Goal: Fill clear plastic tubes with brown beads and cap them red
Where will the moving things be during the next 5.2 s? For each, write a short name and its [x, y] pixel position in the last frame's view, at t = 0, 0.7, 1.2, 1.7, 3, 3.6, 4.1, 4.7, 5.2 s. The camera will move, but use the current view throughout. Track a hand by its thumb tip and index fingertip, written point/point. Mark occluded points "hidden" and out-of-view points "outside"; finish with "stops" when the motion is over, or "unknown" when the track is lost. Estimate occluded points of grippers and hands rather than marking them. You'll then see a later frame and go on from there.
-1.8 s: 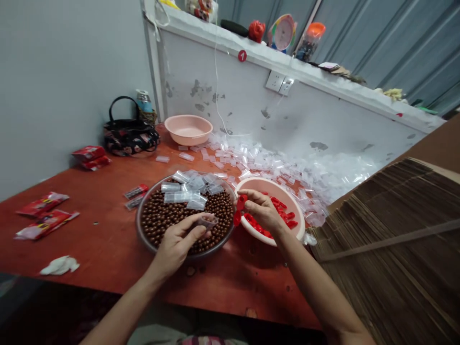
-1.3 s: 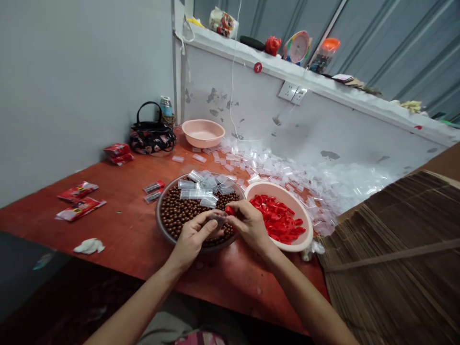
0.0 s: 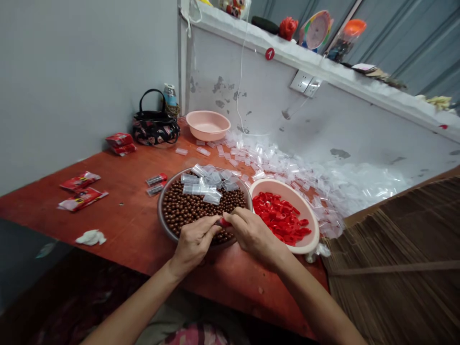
clear plastic tube: [218, 223] [221, 224] [214, 215] [155, 182] stops
red plastic cap: [225, 221] [230, 221] [221, 212] [163, 178] stops
clear plastic tube: hidden hidden hidden [210, 199] [228, 202] [216, 209] [222, 212] [219, 208] [213, 205]
left hand: [217, 226]/[225, 217] [218, 227]/[226, 217] [210, 218]/[218, 208] [152, 179]/[150, 168] [196, 206]/[198, 201] [204, 211]/[204, 197] [216, 215]/[222, 206] [216, 214]/[220, 204] [213, 204]/[212, 195]
right hand: [229, 225]/[223, 224] [238, 219]/[223, 214] [223, 208]/[209, 205] [212, 206]/[210, 197] [229, 205]/[225, 205] [220, 214]/[220, 206] [229, 217]/[221, 211] [221, 215]/[219, 210] [258, 197]/[255, 197]

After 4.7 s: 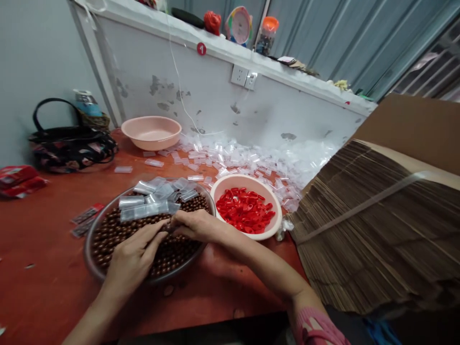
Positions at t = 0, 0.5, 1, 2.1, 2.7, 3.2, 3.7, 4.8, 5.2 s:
clear plastic tube: [170, 227] [158, 231] [169, 233] [178, 229] [180, 241] [178, 243] [173, 228] [93, 216] [82, 220]
red plastic cap: hidden hidden [228, 191] [183, 222] [186, 237] [183, 238] [182, 214] [98, 201] [85, 206]
left hand: [166, 236]/[171, 222] [156, 228]/[157, 215] [161, 233]/[166, 220] [153, 246]/[162, 228] [156, 257]/[167, 241] [156, 254]/[166, 237] [139, 241]/[148, 223] [74, 222]/[67, 205] [82, 223]/[82, 206]
right hand: [175, 233]/[171, 229] [220, 198]/[217, 198] [221, 196]/[225, 192] [171, 238]/[157, 231] [171, 249]/[171, 249] [167, 248]/[157, 248] [182, 220]/[174, 217] [216, 187]/[211, 189] [228, 200]/[225, 202]

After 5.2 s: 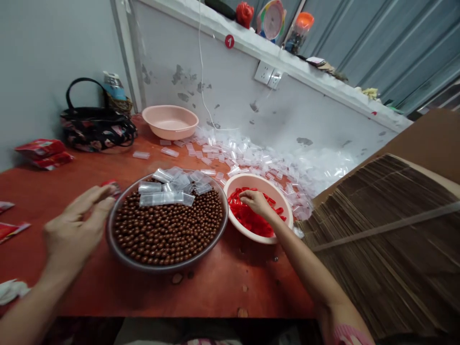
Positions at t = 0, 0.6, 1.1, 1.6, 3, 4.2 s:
clear plastic tube: [105, 198] [121, 188] stops
clear plastic tube: hidden [198, 186] [188, 218] [184, 220] [176, 222] [183, 228]
left hand: [112, 202]/[112, 185] [154, 223]/[157, 210] [150, 224]/[155, 212] [174, 226]/[179, 212] [173, 225]/[174, 215] [182, 230]/[190, 219]
right hand: [243, 199]/[239, 200] [203, 188]/[202, 189] [191, 222]/[184, 224] [186, 232]/[185, 211] [244, 195]/[246, 197] [204, 228]/[196, 222]

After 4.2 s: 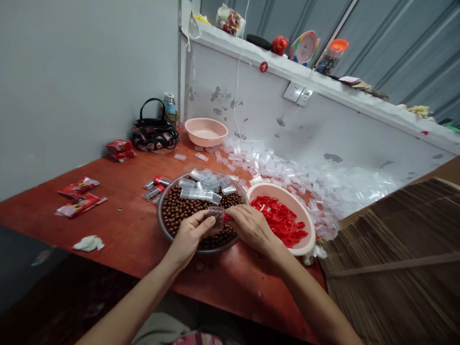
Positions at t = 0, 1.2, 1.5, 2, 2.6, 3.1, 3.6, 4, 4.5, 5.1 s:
clear plastic tube: [216, 218] [213, 219] [211, 214] [215, 221] [176, 187] hidden hidden hidden hidden hidden
red plastic cap: [226, 218] [220, 217] [221, 207] [223, 217] [183, 178] hidden hidden hidden hidden hidden
clear plastic tube: hidden hidden hidden hidden hidden [219, 198] [213, 212] [210, 203] [209, 213] [213, 215]
left hand: [215, 218]/[221, 211] [211, 222]/[218, 214] [207, 212]/[211, 203] [213, 222]/[221, 213] [175, 187]/[175, 178] [196, 206]/[204, 196] [195, 206]/[202, 197] [205, 210]/[205, 196] [207, 211]/[211, 203] [212, 220]/[218, 210]
right hand: [232, 221]/[225, 214] [224, 223]/[219, 216] [229, 214]/[225, 199] [225, 215]/[213, 217] [221, 196]/[220, 190] [222, 203]/[220, 197] [219, 217]/[216, 217] [213, 212]/[215, 204] [226, 212]/[223, 194] [222, 220]/[217, 216]

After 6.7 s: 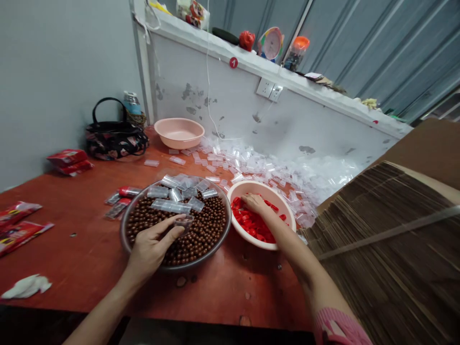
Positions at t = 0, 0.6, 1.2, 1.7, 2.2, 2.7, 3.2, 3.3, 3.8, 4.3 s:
clear plastic tube: [183, 224] [185, 224] [193, 223] [195, 226] [193, 224] [190, 228] [191, 229] [190, 227] [193, 230] [191, 231]
red plastic cap: hidden [233, 202] [225, 207] [203, 216] [203, 220] [195, 224] [196, 224] [196, 218] [199, 224] [196, 226]
left hand: [182, 228]/[183, 217] [180, 227]/[184, 216] [185, 225]/[193, 215] [186, 229]/[192, 219] [184, 227]/[189, 218] [183, 233]/[190, 220] [182, 231]/[188, 218] [177, 227]/[184, 214] [183, 234]/[191, 222] [183, 234]/[190, 222]
right hand: [242, 202]/[241, 198] [237, 197]/[236, 194] [229, 200]/[224, 193] [200, 229]/[197, 210] [202, 228]/[194, 213] [200, 228]/[183, 217] [195, 231]/[187, 214] [203, 224]/[197, 206] [199, 219]/[185, 220] [186, 225]/[177, 224]

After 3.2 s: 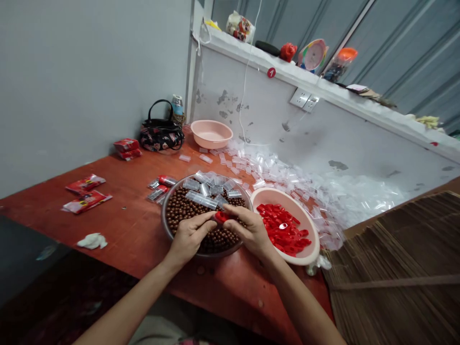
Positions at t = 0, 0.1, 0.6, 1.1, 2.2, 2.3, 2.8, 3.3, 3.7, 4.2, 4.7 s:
clear plastic tube: [215, 222] [215, 220] [217, 224] [216, 225] [152, 181] stops
red plastic cap: [221, 218] [222, 213] [225, 219] [221, 221] [160, 181] stops
left hand: [215, 222]/[220, 211] [212, 217]/[217, 206] [216, 224]/[223, 215] [215, 224]/[222, 215] [195, 216]/[198, 205] [195, 216]/[198, 204] [193, 216]/[198, 207] [192, 215]/[196, 207] [209, 220]/[210, 205] [213, 221]/[218, 211] [213, 217]/[215, 207]
right hand: [228, 224]/[223, 206] [236, 219]/[231, 202] [234, 213]/[219, 212] [221, 217]/[211, 214] [225, 211]/[222, 207] [223, 213]/[219, 211] [223, 218]/[214, 217] [219, 223]/[213, 222] [220, 219]/[221, 210] [224, 224]/[219, 215] [228, 230]/[228, 221]

